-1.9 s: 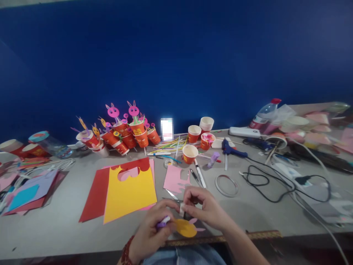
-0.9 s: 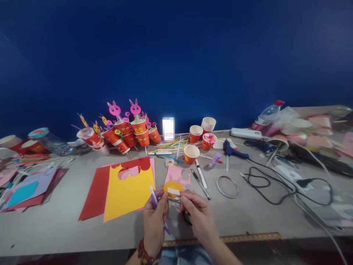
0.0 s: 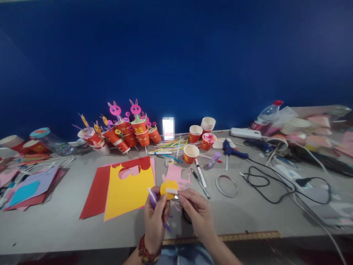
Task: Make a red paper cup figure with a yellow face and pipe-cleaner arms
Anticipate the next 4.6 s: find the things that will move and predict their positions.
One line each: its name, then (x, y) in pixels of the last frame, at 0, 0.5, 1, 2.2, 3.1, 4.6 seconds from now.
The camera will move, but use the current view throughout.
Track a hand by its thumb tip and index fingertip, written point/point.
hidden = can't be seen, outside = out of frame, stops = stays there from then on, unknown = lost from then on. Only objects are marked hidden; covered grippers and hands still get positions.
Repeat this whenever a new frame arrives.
yellow paper face with pink ears: (169, 189) (169, 189) (170, 189) (176, 191) stops
left hand: (165, 193)/(164, 195) (165, 191)/(163, 194) (167, 191)/(165, 189) (169, 193)/(169, 195) (168, 198)/(171, 201) (168, 199)/(171, 203)
right hand: (180, 197)/(174, 194) (179, 197)/(173, 196) (176, 197)/(179, 190) (182, 187)/(181, 201) (177, 196)/(173, 196) (178, 198)/(173, 196)

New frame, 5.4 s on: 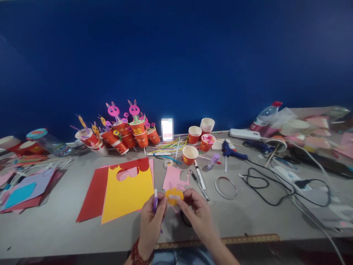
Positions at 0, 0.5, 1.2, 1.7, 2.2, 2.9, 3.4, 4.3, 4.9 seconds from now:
yellow paper face with pink ears: (174, 196) (161, 167) (168, 163) stops
small white tape strip: (174, 197) (161, 167) (168, 163) stops
bundle of purple and white straws: (156, 204) (147, 170) (153, 163) (166, 209) (175, 198) (184, 193) (213, 185) (203, 179) (198, 181)
red paper cup: (189, 155) (189, 155) (189, 155) (189, 155) (189, 155) (189, 155) (189, 157) (167, 186) (164, 194)
left hand: (165, 197)/(166, 202) (157, 165)/(156, 172) (161, 156)/(162, 156) (179, 194)/(180, 214) (177, 206)/(178, 214) (184, 203)/(188, 207) (193, 164)/(185, 144) (163, 187)/(167, 167) (156, 188)/(167, 169)
right hand: (179, 198)/(182, 204) (179, 195)/(178, 196) (186, 193)/(184, 195) (170, 187)/(167, 194) (174, 188)/(173, 190) (187, 182)/(183, 185) (215, 180)/(213, 178) (206, 176)/(200, 171) (197, 179)/(192, 175)

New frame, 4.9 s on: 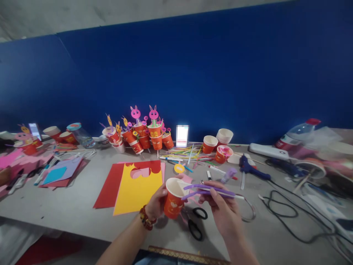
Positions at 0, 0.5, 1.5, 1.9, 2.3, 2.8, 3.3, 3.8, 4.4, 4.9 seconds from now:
bundle of purple and white straws: (212, 191) (208, 195) (194, 205) (195, 215) (199, 212) (198, 212) (208, 205) (199, 206) (203, 223) (200, 222)
red paper cup: (175, 198) (174, 206) (176, 217) (174, 215) (177, 211) (177, 207) (179, 205) (180, 204) (177, 203) (180, 207)
left hand: (168, 191)/(179, 174) (165, 201)/(183, 190) (164, 211)/(182, 203) (164, 211)/(182, 199) (167, 209)/(182, 195) (170, 206)/(182, 193) (171, 205)/(183, 189) (173, 206)/(183, 191) (171, 208)/(179, 189) (170, 213)/(182, 192)
right hand: (211, 189)/(206, 184) (204, 193)/(199, 192) (188, 205)/(182, 203) (180, 215)/(177, 215) (183, 209)/(178, 206) (179, 209)/(178, 209) (183, 202)/(184, 204) (178, 203)/(180, 207) (182, 208)/(177, 210) (181, 213)/(177, 218)

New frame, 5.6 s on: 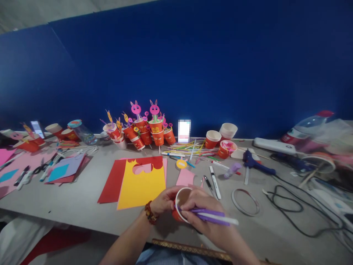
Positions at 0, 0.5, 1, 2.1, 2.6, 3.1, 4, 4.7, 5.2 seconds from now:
bundle of purple and white straws: (210, 216) (204, 212) (202, 210) (199, 203) (186, 212) (198, 209) (187, 205) (185, 209) (184, 208)
red paper cup: (183, 205) (184, 203) (184, 202) (185, 203) (185, 211) (188, 212) (188, 216) (188, 215) (188, 212)
left hand: (174, 207)/(188, 190) (176, 212)/(190, 190) (180, 214)/(191, 189) (177, 201)/(192, 189) (174, 199)/(190, 191) (180, 205)/(190, 189) (177, 207)/(191, 193) (176, 206)/(190, 193) (174, 201)/(190, 191)
right hand: (183, 208)/(185, 215) (183, 205)/(183, 209) (183, 205)/(182, 208) (187, 201)/(186, 201) (191, 203)/(191, 203) (188, 205)/(184, 207) (193, 211)/(194, 212) (192, 212)/(190, 215) (194, 214)/(194, 213)

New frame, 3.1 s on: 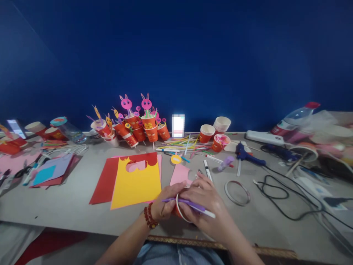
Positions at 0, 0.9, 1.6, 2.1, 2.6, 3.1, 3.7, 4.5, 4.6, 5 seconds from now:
bundle of purple and white straws: (192, 205) (181, 201) (180, 205) (179, 204) (179, 199) stops
left hand: (175, 201)/(185, 184) (171, 204)/(186, 189) (171, 202)/(185, 188) (169, 197)/(184, 186) (169, 190)/(181, 181) (167, 194)/(178, 182) (159, 203)/(177, 188) unknown
right hand: (182, 201)/(178, 204) (187, 207)/(189, 207) (187, 208)/(185, 210) (188, 209)/(188, 208) (188, 208)/(184, 203) (182, 207)/(184, 200) (183, 201)/(180, 203) (179, 202)/(186, 212) (179, 202)/(187, 214) (182, 202)/(187, 218)

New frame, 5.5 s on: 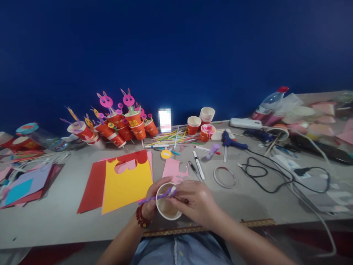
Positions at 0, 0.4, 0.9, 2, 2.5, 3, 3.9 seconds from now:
bundle of purple and white straws: (165, 194) (167, 195) (168, 196) (161, 193) (157, 200) (171, 199) (167, 189)
red paper cup: (169, 202) (170, 201) (172, 203) (164, 202) (161, 209) (170, 209) (172, 196)
left hand: (153, 200)/(167, 179) (156, 218)/(170, 179) (170, 221)/(172, 181) (161, 221)/(166, 185) (155, 230)/(161, 193) (166, 241)/(162, 184) (170, 208)/(171, 179)
right hand: (169, 195)/(175, 207) (169, 196)/(173, 205) (170, 203)/(172, 207) (186, 201)/(191, 217) (192, 199)/(188, 213) (185, 199)/(182, 193) (180, 223)/(175, 211)

